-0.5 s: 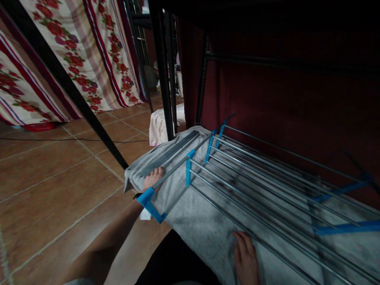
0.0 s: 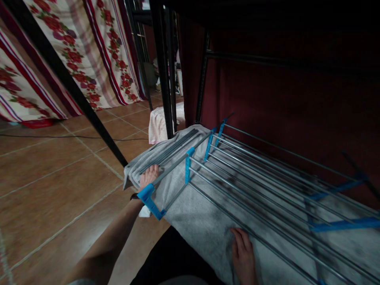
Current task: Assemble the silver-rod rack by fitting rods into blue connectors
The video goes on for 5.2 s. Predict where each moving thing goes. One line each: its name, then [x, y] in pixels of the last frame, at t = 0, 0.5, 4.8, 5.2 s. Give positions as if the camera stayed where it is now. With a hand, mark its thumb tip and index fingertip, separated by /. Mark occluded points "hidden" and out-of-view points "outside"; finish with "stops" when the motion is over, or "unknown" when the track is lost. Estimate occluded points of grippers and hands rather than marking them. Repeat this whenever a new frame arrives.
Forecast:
silver metal rod: hidden hidden [246, 221] [228, 210]
right hand: [234, 241]/[230, 232] [234, 241]/[230, 232] [302, 255]/[290, 257] [285, 260]/[277, 254]

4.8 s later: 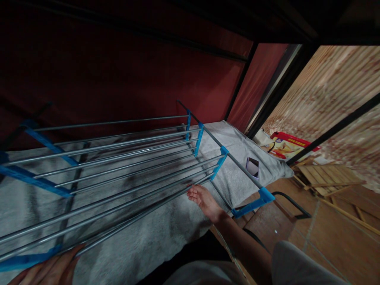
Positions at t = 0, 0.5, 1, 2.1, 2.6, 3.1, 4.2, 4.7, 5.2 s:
silver metal rod: [156, 207] [135, 220] [149, 213] [156, 209] [156, 208] [157, 208] [160, 207] stops
right hand: [192, 185]/[191, 191] [187, 199]/[184, 199] [177, 207]/[168, 204] [173, 199]/[161, 201] [155, 211]/[147, 207] [121, 227]/[120, 227] [128, 220]/[123, 223] stops

